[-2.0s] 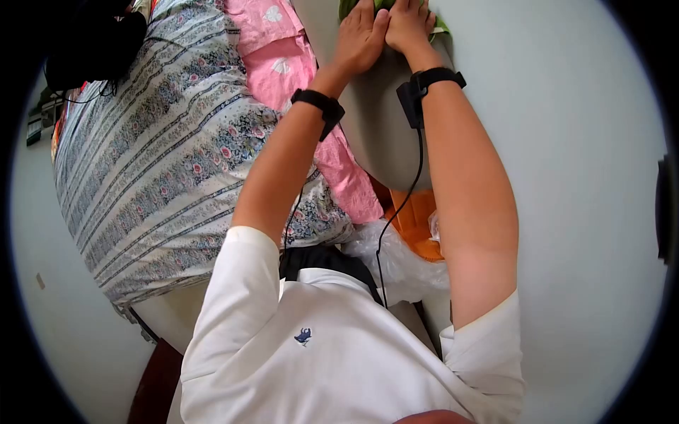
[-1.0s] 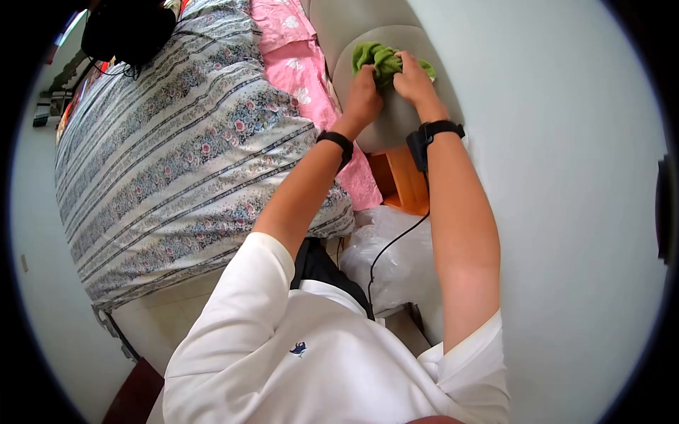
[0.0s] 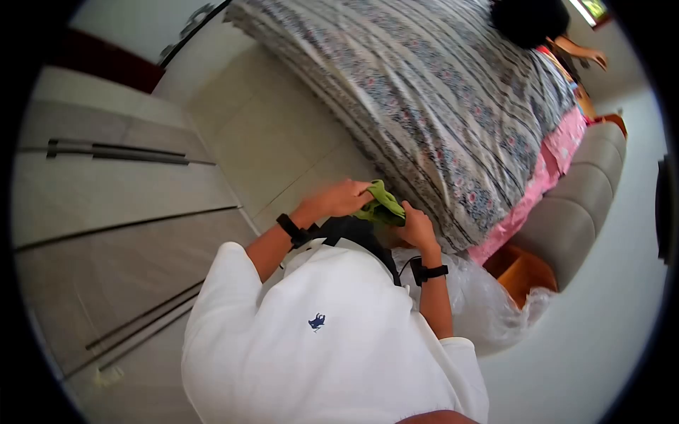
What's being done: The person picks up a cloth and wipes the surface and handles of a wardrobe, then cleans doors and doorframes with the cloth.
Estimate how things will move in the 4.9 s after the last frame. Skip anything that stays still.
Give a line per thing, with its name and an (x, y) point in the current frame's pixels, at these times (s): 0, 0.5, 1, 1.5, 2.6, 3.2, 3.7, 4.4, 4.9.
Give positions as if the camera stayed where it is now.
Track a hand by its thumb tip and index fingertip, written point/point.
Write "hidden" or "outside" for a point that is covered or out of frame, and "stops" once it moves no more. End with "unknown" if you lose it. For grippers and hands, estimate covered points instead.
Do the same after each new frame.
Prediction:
green cloth: (382, 204) (274, 240) (171, 213) (139, 232) (131, 221) (109, 189) (91, 154) (85, 127) (96, 127)
left hand: (378, 205)/(374, 204) (233, 248)/(235, 248) (143, 239)/(150, 228) (151, 247)/(159, 243) (137, 225)/(133, 229) (119, 182)/(107, 186) (94, 157)/(86, 159) (85, 136)/(78, 141) (93, 130)/(88, 137)
right hand: (395, 221)/(405, 207) (305, 232)/(308, 221) (198, 195)/(199, 186) (129, 224)/(134, 230) (125, 204)/(126, 211) (107, 178)/(105, 182) (95, 149)/(94, 152) (91, 124)/(89, 125) (102, 127)/(100, 127)

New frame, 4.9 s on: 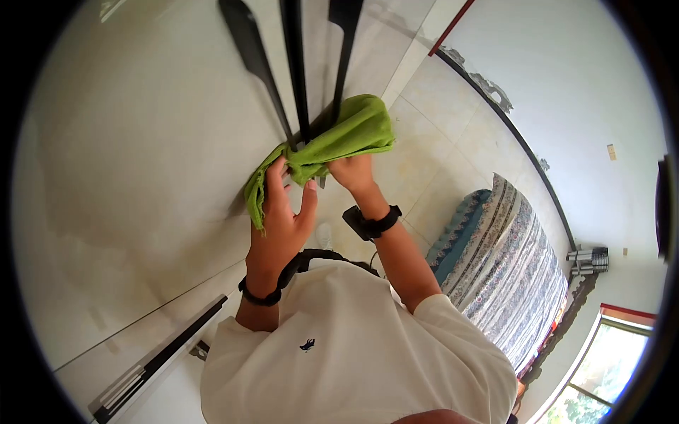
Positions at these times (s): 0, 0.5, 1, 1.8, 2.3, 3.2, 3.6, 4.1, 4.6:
green cloth: (324, 146) (340, 148) outside (339, 139) (397, 70) (448, 4) (438, 36) (459, 8) (468, 13)
left hand: (313, 180)/(289, 151) (316, 185)/(306, 172) (418, 56)/outside (380, 154)/(342, 129) (449, 92)/(417, 59) (469, 22)/(457, 9) (443, 44)/(434, 33) (465, 20)/(455, 9) (469, 20)/(460, 13)
right hand: (327, 143)/(326, 131) (321, 150)/(328, 133) (347, 37)/(349, 2) (333, 154)/(323, 142) (385, 81)/(379, 68) (449, 13)/(444, 6) (433, 42)/(436, 39) (458, 10)/(456, 3) (471, 13)/(468, 7)

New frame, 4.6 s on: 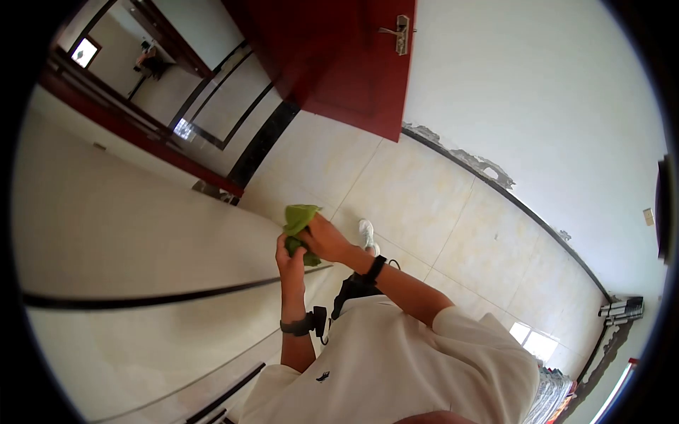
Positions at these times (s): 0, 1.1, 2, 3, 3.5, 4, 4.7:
green cloth: (299, 225) (381, 75) (411, 2) outside outside outside outside
left hand: (303, 245)/(291, 226) (356, 63)/(368, 73) (401, 12)/(400, 1) (378, 10)/(385, 17) (334, 0)/outside outside (233, 11)/(236, 10)
right hand: (301, 228)/(295, 212) (425, 77)/(431, 75) outside outside outside (309, 3)/outside (264, 4)/outside

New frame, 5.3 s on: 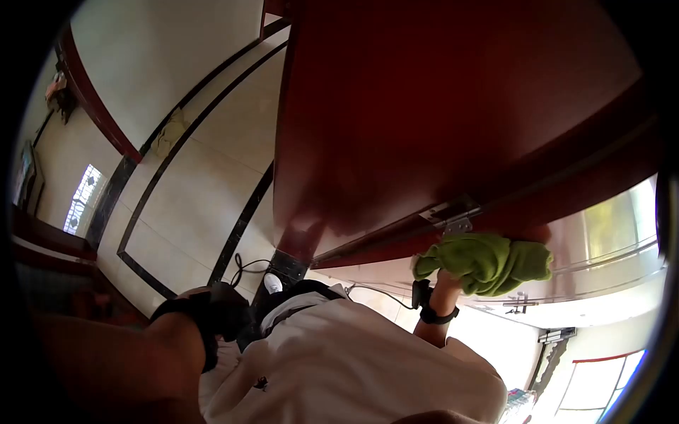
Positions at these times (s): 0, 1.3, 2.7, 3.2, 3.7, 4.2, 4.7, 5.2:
green cloth: (483, 262) (341, 227) (318, 181) (306, 207) (321, 186) (303, 223) (331, 195) (301, 226)
right hand: (452, 254)/(457, 243) (313, 212)/(325, 200) (304, 199)/(334, 173) (295, 217)/(332, 197) (343, 182)/(382, 173) (320, 230)/(357, 227) (359, 211)/(390, 197) (313, 244)/(343, 232)

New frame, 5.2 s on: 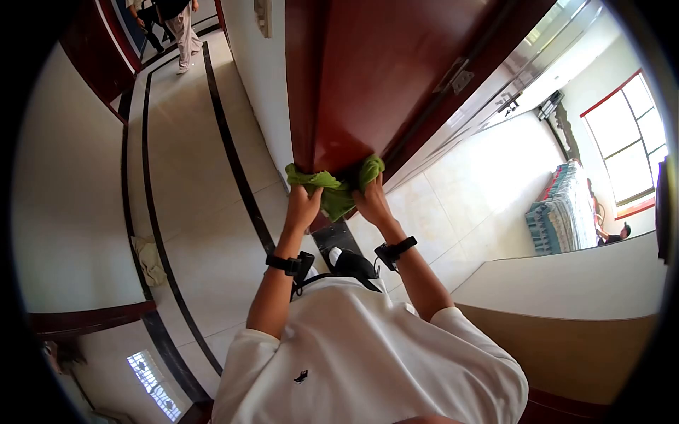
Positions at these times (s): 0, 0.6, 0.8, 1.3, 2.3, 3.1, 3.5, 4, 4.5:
green cloth: (336, 188) (313, 98) (318, 133) (343, 98) (414, 134) (361, 146) (303, 181) (367, 256) (418, 404)
left hand: (320, 183)/(311, 169) (335, 123)/(329, 99) (327, 149)/(321, 132) (317, 127)/(329, 102) (418, 86)/(442, 52) (321, 162)/(295, 157) (282, 172)/(271, 172) (353, 238)/(360, 244) (428, 391)/(429, 390)
right hand: (356, 190)/(366, 160) (319, 128)/(325, 91) (328, 157)/(329, 131) (379, 95)/(392, 70) (419, 174)/(416, 169) (366, 131)/(378, 111) (309, 184)/(318, 181) (361, 278)/(369, 267) (407, 418)/(414, 415)

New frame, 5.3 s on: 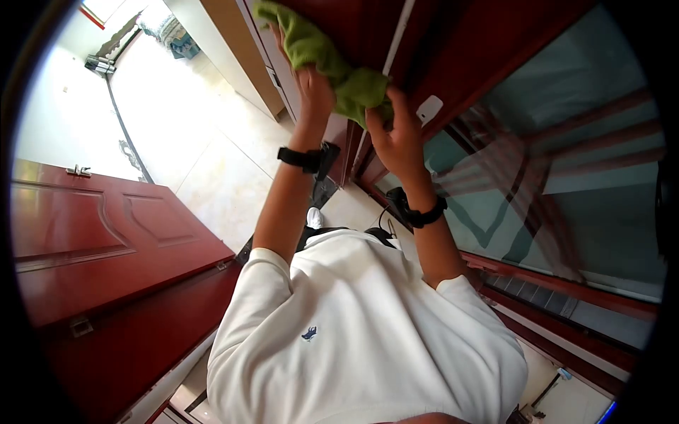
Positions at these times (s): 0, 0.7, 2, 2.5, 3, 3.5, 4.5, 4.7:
green cloth: (331, 69) (337, 72) (323, 78) (337, 140) (324, 95) (334, 94) (358, 123) (426, 112)
left hand: (314, 55)/(302, 35) (314, 61)/(299, 27) (297, 77)/(295, 42) (326, 137)/(333, 130) (310, 85)/(307, 64) (312, 76)/(327, 84) (337, 127)/(345, 128) (397, 127)/(413, 105)
right hand: (368, 109)/(381, 83) (373, 98)/(383, 86) (356, 101)/(371, 94) (352, 148)/(361, 145) (349, 114)/(366, 131) (355, 104)/(368, 122) (373, 126)/(386, 122) (430, 107)/(450, 99)

